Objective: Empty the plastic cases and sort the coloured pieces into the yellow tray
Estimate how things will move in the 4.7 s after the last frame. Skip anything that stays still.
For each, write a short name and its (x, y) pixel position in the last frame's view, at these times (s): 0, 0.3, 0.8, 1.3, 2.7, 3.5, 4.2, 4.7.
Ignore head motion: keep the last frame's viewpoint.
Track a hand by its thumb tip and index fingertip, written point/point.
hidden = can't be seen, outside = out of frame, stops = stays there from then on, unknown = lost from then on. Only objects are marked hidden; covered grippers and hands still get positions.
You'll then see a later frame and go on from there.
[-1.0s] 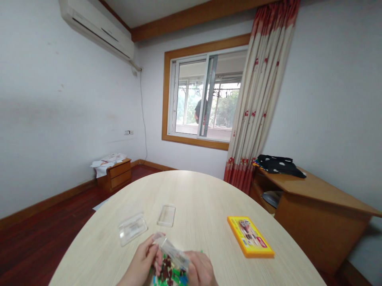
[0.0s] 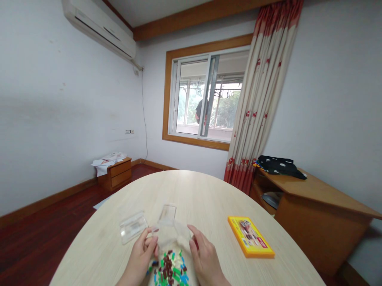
clear hinged plastic case: (171, 231) (172, 231) (187, 231) (187, 217) stops
yellow hinged tray: (251, 237) (251, 237) (251, 237) (251, 237) (191, 233) (178, 247) (167, 257) (171, 255)
left hand: (159, 235)/(159, 232) (159, 235)/(156, 233) (160, 236)/(163, 229) (158, 234)/(161, 232) (169, 255)/(173, 241) (169, 251)/(173, 256) (163, 247)/(161, 231) unknown
right hand: (192, 240)/(187, 228) (191, 239)/(186, 228) (199, 224)/(200, 237) (202, 223)/(200, 225) (193, 245)/(198, 219) (180, 263)/(184, 235) unknown

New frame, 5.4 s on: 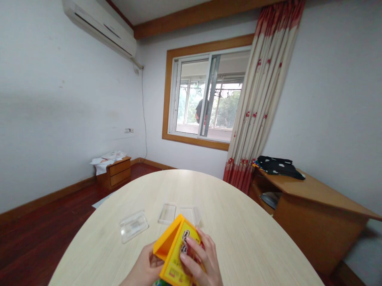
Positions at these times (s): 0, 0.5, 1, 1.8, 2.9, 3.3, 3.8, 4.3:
yellow hinged tray: (177, 250) (194, 242) (190, 236) (185, 229) (232, 229) (229, 227) (230, 230) (230, 230)
left hand: (177, 268)/(175, 246) (167, 248)/(165, 248) (159, 238)/(162, 239) (167, 252)/(167, 246) unknown
right hand: (178, 274)/(179, 257) (218, 231)/(202, 220) (235, 237)/(202, 229) (199, 235)/(194, 231) (240, 223)/(242, 218) (241, 228)/(247, 216) outside/(224, 270) outside

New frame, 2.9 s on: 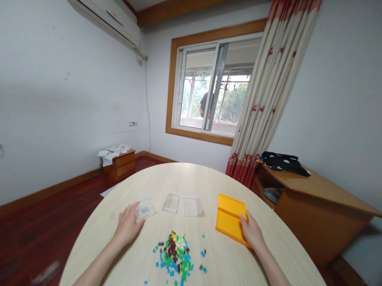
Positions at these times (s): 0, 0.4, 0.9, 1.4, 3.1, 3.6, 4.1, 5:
bunch of small coloured pieces: (175, 254) (175, 254) (175, 254) (175, 254) (180, 249) (179, 249) (184, 233) (183, 216)
right hand: (241, 214)/(243, 210) (242, 218)/(249, 208) outside/(224, 254) outside/(221, 268) unknown

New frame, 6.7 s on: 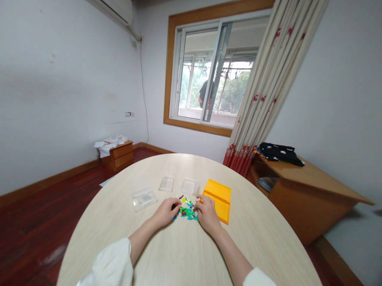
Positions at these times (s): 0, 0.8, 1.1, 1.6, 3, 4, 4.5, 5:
left hand: (180, 206)/(182, 207) (175, 197)/(177, 197) (174, 195)/(176, 196) (183, 215)/(189, 212) (167, 198)/(172, 198) (163, 218)/(165, 220) (165, 223)/(161, 226) (159, 221)/(167, 224)
right hand: (198, 207)/(193, 210) (203, 207)/(196, 205) (203, 208)/(196, 209) (204, 210)/(197, 212) (205, 214)/(201, 218) (212, 207)/(208, 206) (207, 212)/(202, 207) (199, 222)/(190, 216)

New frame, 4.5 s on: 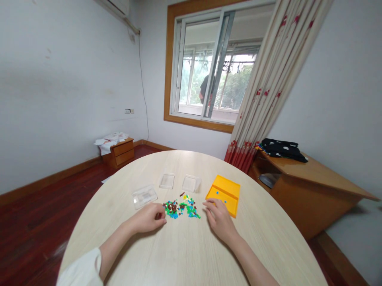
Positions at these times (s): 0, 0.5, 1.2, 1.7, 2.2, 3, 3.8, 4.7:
left hand: (165, 220)/(162, 224) (160, 219)/(168, 221) (158, 206)/(160, 211) (159, 211)/(159, 219) (157, 217)/(159, 214) (153, 216)/(157, 219) (160, 208)/(162, 211) (165, 203)/(163, 206)
right hand: (208, 209)/(203, 204) (200, 219)/(191, 213) (179, 232)/(175, 219) (183, 229)/(179, 222) (180, 234)/(175, 229) (183, 230)/(179, 234) (227, 198)/(224, 196) (217, 205)/(213, 206)

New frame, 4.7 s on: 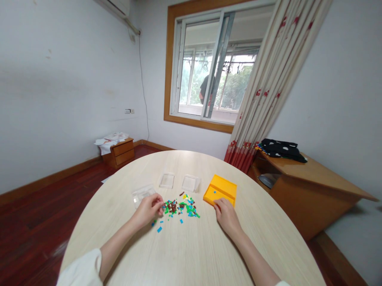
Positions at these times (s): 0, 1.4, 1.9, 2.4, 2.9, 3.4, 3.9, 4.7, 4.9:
left hand: (165, 202)/(163, 205) (168, 208)/(167, 211) (153, 233)/(157, 222) (153, 227)/(155, 228) (156, 225)/(157, 226) (182, 226)/(176, 226) (166, 207)/(165, 213) (167, 220)/(171, 224) (169, 215)/(174, 217)
right hand: (217, 204)/(213, 205) (206, 206)/(202, 206) (196, 214)/(192, 210) (185, 227)/(180, 227) (220, 200)/(218, 197) (177, 232)/(173, 222) (220, 200)/(218, 198) (197, 223)/(187, 219) (198, 222)/(187, 215)

